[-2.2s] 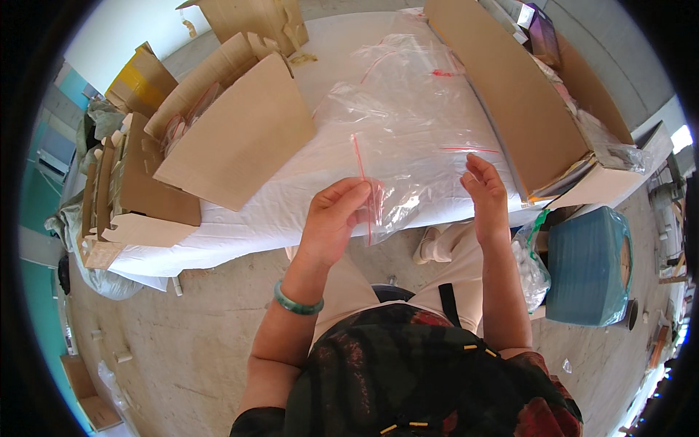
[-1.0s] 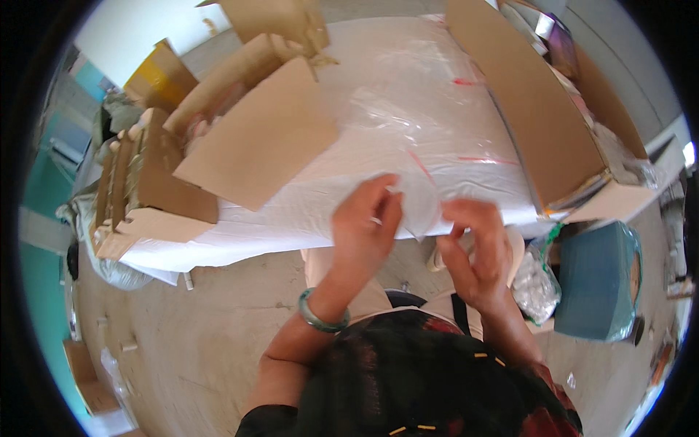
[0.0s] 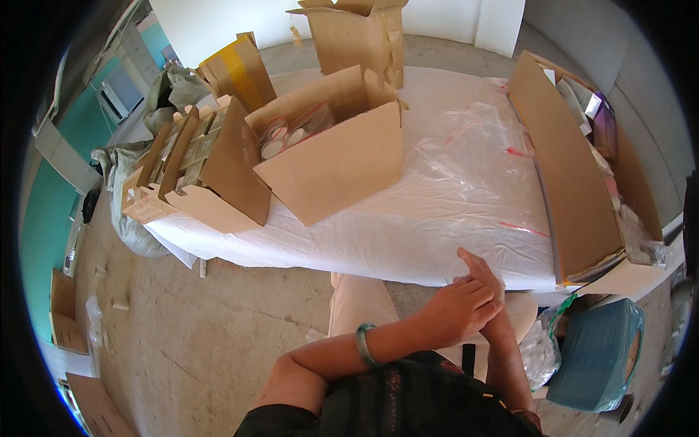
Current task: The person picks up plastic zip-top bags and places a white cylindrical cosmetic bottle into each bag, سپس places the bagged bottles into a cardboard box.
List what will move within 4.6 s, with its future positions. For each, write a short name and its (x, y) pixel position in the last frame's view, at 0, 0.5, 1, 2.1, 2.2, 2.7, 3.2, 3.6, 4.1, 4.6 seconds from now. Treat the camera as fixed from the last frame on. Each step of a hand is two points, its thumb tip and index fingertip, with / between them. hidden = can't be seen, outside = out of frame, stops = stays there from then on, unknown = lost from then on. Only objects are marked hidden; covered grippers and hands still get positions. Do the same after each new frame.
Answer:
clear zip-top bag with red seal: (486, 279) (493, 268) (483, 252) (472, 233) (473, 232) (478, 241) (482, 242) (489, 240) (476, 238) (456, 214)
white cosmetic bottle with gold band: hidden hidden hidden hidden hidden hidden hidden (611, 136) (609, 183) (544, 236)
left hand: (490, 316)/(501, 300) (480, 315)/(497, 305) (459, 243)/(467, 247) (441, 221)/(445, 221) (440, 221)/(443, 221) (441, 223)/(444, 224) (444, 224)/(449, 224) (449, 222)/(453, 222) (437, 214)/(439, 212) (423, 198)/(434, 191)
right hand: (460, 284)/(463, 252) (454, 263)/(471, 227) (459, 258)/(455, 255) (605, 166)/(603, 156) (592, 175)/(593, 168) (575, 183)/(572, 188) (572, 170)/(573, 157) (632, 155)/(626, 144) (615, 228)/(589, 199) (522, 268)/(520, 228)

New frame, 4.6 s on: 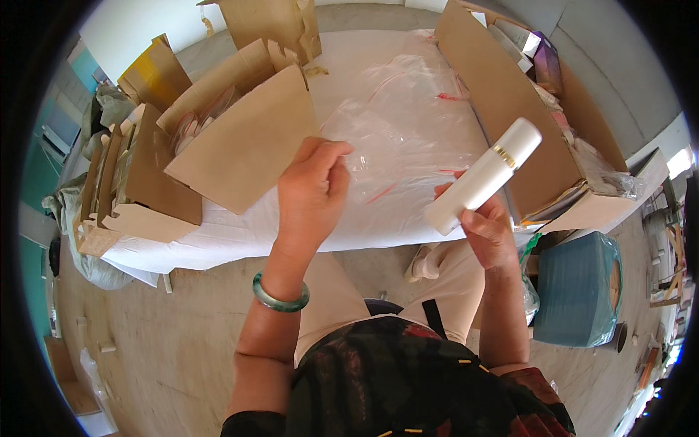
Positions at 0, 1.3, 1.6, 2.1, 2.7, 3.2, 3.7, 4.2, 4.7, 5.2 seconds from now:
clear zip-top bag with red seal: (377, 169) (392, 194) (393, 189) (385, 191) (384, 195) (391, 196) (392, 196) (388, 187) (373, 191) (391, 189)
white cosmetic bottle with gold band: (484, 176) (434, 176) (416, 185) (399, 191) (392, 197) (393, 199) (392, 197) (389, 206) (374, 211) (392, 207)
left hand: (337, 161)/(346, 150) (374, 218)/(357, 177) (359, 204)/(359, 191) (350, 194)/(349, 188) (362, 213)/(353, 175) (366, 213)/(360, 190) (360, 208)/(358, 191) (331, 183)/(344, 186) (310, 188)/(325, 189) (350, 210)/(347, 188)
right hand: (463, 215)/(456, 172) (432, 181)/(452, 159) (436, 184)/(443, 165) (422, 195)/(433, 175) (435, 182)/(432, 182) (447, 178)/(442, 178) (426, 189)/(427, 181) (438, 183)/(444, 151) (420, 199)/(415, 185) (447, 184)/(441, 181)

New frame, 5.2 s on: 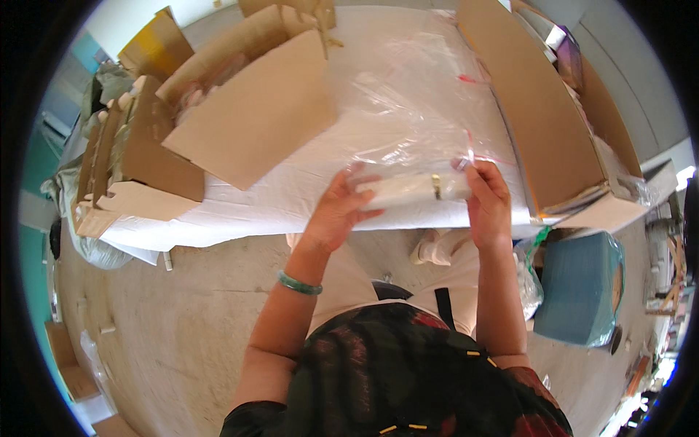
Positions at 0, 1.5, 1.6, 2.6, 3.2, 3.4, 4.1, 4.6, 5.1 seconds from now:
clear zip-top bag with red seal: (413, 169) (397, 188) (395, 189) (400, 198) (142, 122) (122, 61) (225, 61) (225, 75) (225, 87)
white cosmetic bottle with gold band: (413, 189) (397, 190) (395, 190) (405, 198) (140, 128) (116, 65) (224, 63) (224, 76) (225, 88)
left hand: (368, 188)/(365, 165) (345, 173)/(354, 168) (344, 173)/(352, 167) (393, 234)/(384, 158) (163, 120)/(119, 56) unknown
right hand: (471, 170)/(465, 166) (460, 205)/(456, 193) (458, 207)/(456, 193) (399, 224)/(405, 171) (288, 97)/(279, 50) (275, 93)/(253, 59) (283, 108)/(262, 77) (286, 107)/(262, 75) (294, 112)/(268, 67)

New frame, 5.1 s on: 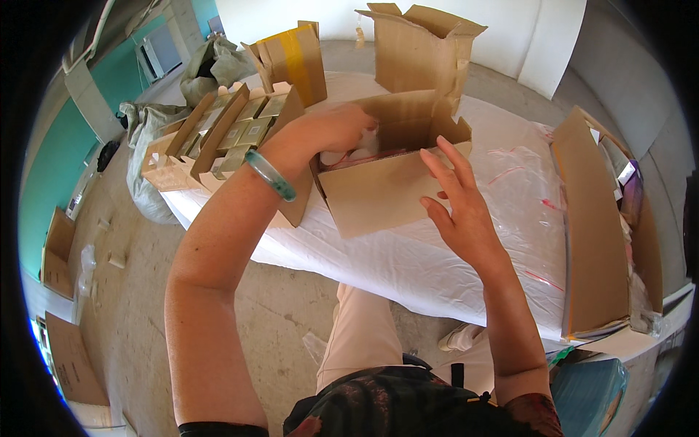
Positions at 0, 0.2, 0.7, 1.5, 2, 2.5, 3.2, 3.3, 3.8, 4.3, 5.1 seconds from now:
clear zip-top bag with red seal: (366, 142) (375, 131) (375, 131) hidden hidden hidden hidden hidden hidden hidden hidden
left hand: (354, 134)/(371, 128) (350, 119)/(365, 110) (423, 164)/(443, 156) (359, 152)/(360, 147) (372, 160)/(371, 155) (377, 162)/(378, 158) (374, 141)/(386, 148) (372, 135)/(388, 142) (371, 143)/(379, 138) (348, 143)/(345, 139) (356, 134)/(355, 120)
right hand: (431, 202)/(427, 156) (453, 216)/(452, 176) (495, 260)/(499, 244) (500, 264)/(502, 254) (500, 263)/(502, 253) (500, 264)/(501, 254) (500, 262)/(501, 253) (499, 262)/(500, 252) (501, 262)/(502, 253) (500, 262)/(502, 254) (504, 248)/(506, 240)

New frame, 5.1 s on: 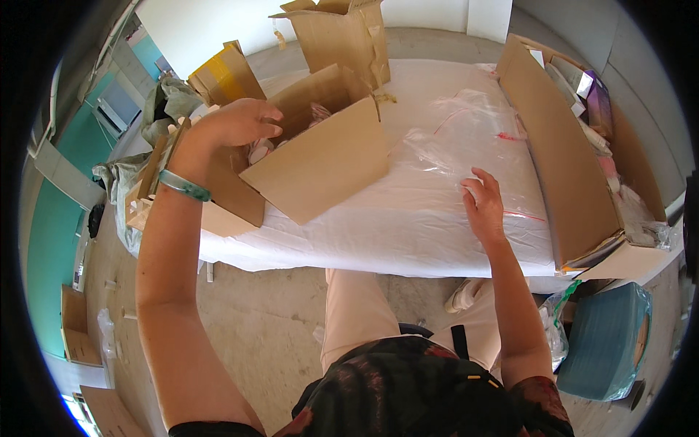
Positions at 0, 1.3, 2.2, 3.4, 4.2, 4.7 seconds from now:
clear zip-top bag with red seal: (446, 158) (462, 208) (475, 241) (463, 244) (451, 239) (447, 232)
left hand: (277, 127)/(277, 115) (430, 186)/(435, 188) (464, 241)/(465, 227) (442, 250)/(449, 237) (417, 233)/(418, 230) (437, 241)/(436, 228)
right hand: (466, 192)/(465, 183) (499, 245)/(497, 240) (519, 241)/(517, 245) (481, 251)/(484, 250) (499, 249)/(492, 243) (488, 238)/(479, 245)

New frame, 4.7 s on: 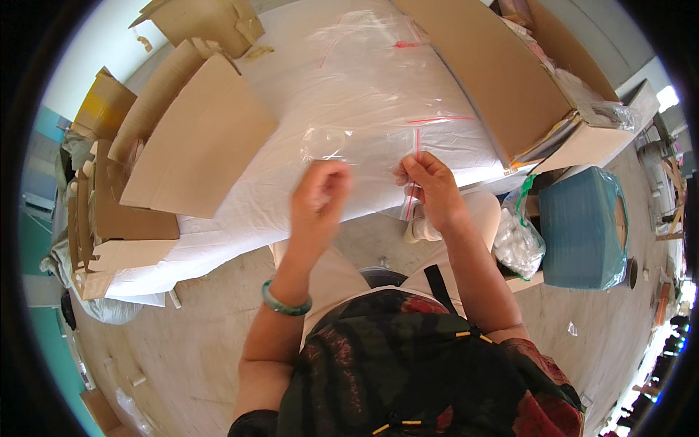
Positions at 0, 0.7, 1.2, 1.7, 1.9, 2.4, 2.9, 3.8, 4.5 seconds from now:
clear zip-top bag with red seal: (363, 166) (341, 159) (343, 162) (339, 170) (350, 167) (359, 148) (376, 131) (366, 125) (360, 115)
left hand: (348, 182)/(341, 167) (376, 184)/(375, 181) (368, 180)/(367, 182) (365, 179)/(363, 182) (343, 170)/(338, 174) (358, 176)/(372, 167) (352, 176)/(363, 166) (318, 154)/(319, 137) (323, 158)/(321, 141)
right hand: (409, 157)/(402, 168) (383, 170)/(379, 169) (382, 171)/(381, 178) (381, 173)/(377, 177) (396, 166)/(392, 163) (384, 194)/(375, 178) (383, 194)/(376, 159) (522, 41)/(514, 32) (490, 57)/(502, 47)

